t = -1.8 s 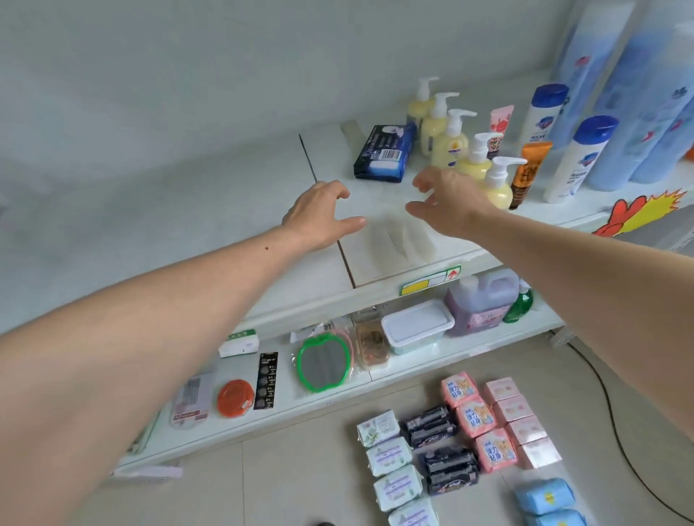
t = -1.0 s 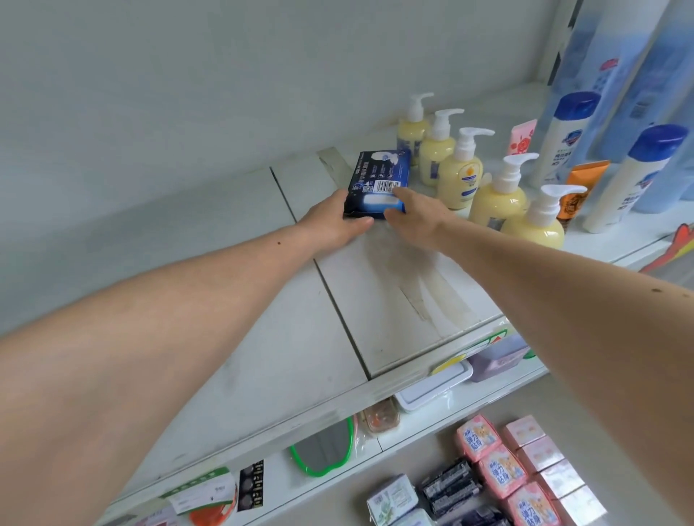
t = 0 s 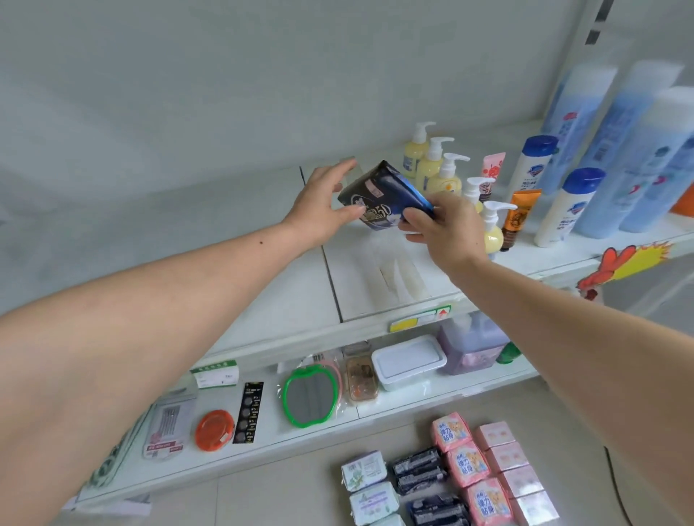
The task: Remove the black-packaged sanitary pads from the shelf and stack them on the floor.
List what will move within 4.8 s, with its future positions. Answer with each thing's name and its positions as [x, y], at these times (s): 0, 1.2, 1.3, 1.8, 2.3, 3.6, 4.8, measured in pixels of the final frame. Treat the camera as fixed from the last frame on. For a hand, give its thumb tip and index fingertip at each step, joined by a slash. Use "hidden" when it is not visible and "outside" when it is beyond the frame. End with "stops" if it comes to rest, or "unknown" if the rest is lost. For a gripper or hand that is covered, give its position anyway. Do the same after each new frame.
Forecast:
black sanitary pad pack: [386, 197] [484, 490] [481, 504] [443, 477] [407, 432] [400, 432] [399, 430]
left hand: [361, 208]/[352, 164] [471, 511]/[453, 454] outside/[451, 469] [427, 487]/[413, 464] [394, 437]/[389, 427] [394, 437]/[387, 426] [396, 439]/[385, 416]
right hand: [412, 213]/[412, 209] [526, 512]/[528, 451] [519, 520]/[519, 471] [469, 466]/[469, 455] [425, 432]/[425, 419] [414, 429]/[412, 418] [415, 436]/[411, 413]

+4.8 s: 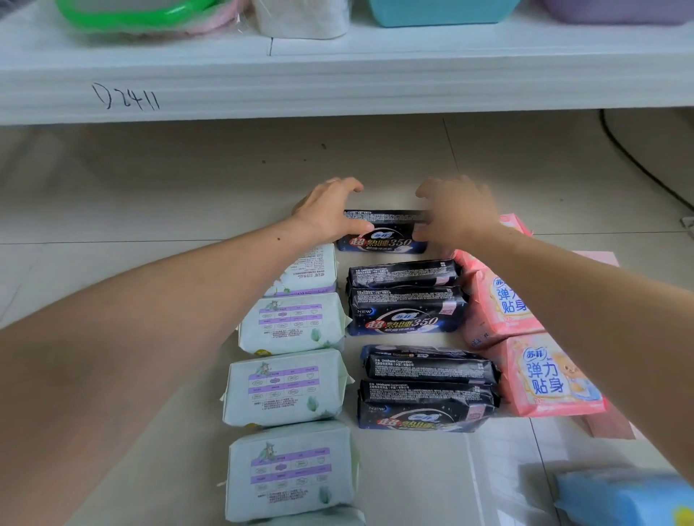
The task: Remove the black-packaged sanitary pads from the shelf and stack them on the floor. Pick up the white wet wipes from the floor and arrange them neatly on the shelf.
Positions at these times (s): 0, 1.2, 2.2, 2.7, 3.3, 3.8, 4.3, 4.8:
white wet wipes pack: [314, 518] [314, 518] [314, 518] [314, 518] [314, 518] outside outside outside
white wet wipes pack: [291, 471] [291, 471] [291, 471] [291, 471] [291, 471] [291, 478] [303, 472] [292, 518]
left hand: [372, 226]/[361, 187] outside unknown
right hand: [414, 231]/[419, 190] outside unknown

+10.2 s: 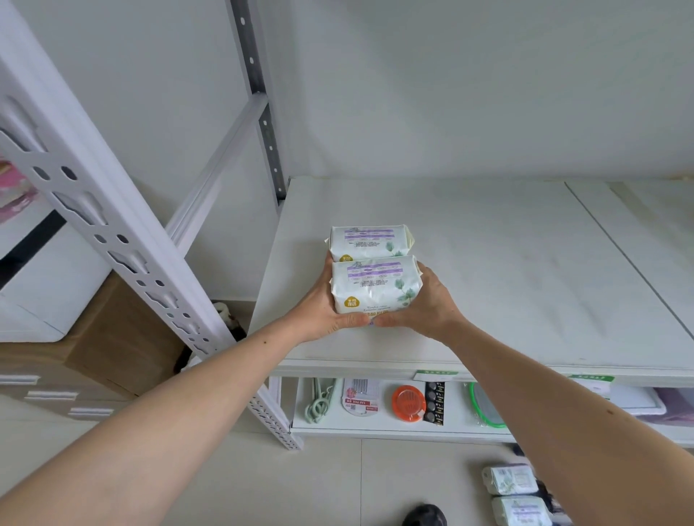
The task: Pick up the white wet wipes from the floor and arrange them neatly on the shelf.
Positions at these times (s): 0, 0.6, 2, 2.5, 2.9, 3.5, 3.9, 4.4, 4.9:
white wet wipes pack: [375, 285] [360, 246] [352, 203] [353, 206] [353, 206] [353, 206] [353, 206] [353, 206] hidden
white wet wipes pack: [370, 242] [357, 207] [351, 170] [352, 171] [352, 171] [352, 171] [352, 171] [352, 171] hidden
left hand: [370, 322]/[347, 251] [354, 269]/[344, 225] [348, 220]/[337, 190] [346, 236]/[318, 205] [350, 253]/[329, 225] [466, 310]/[457, 292] [597, 367]/[592, 349] [635, 455]/[637, 441] [612, 503]/[608, 487]
right hand: [367, 324]/[386, 268] [355, 272]/[374, 231] [348, 227]/[368, 193] [364, 240]/[397, 205] [381, 255]/[405, 227] [507, 317]/[514, 293] [640, 378]/[639, 355] [680, 436]/[682, 425] [653, 496]/[658, 484]

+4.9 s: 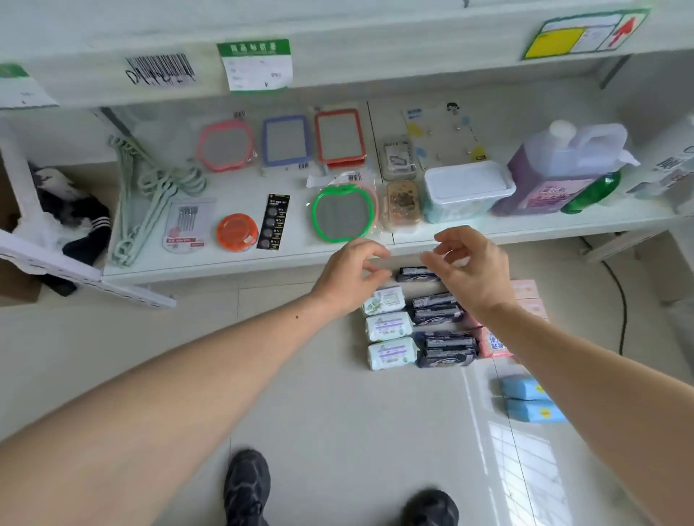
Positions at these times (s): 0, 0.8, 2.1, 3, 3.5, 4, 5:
white wet wipes pack: [393, 354] [393, 354] [390, 369] [389, 369] [377, 363] [231, 285] outside
white wet wipes pack: [388, 325] [388, 325] [375, 335] [354, 348] [323, 328] [90, 205] outside
left hand: [386, 274]/[388, 259] [380, 343]/[377, 330] [365, 351]/[364, 327] [347, 355]/[344, 335] [307, 346]/[300, 311] [18, 240]/[15, 146] outside
right hand: [422, 253]/[434, 241] [401, 362]/[405, 341] [404, 385]/[394, 351] [403, 377]/[391, 347] [403, 372]/[375, 323] [278, 302]/[218, 178] outside

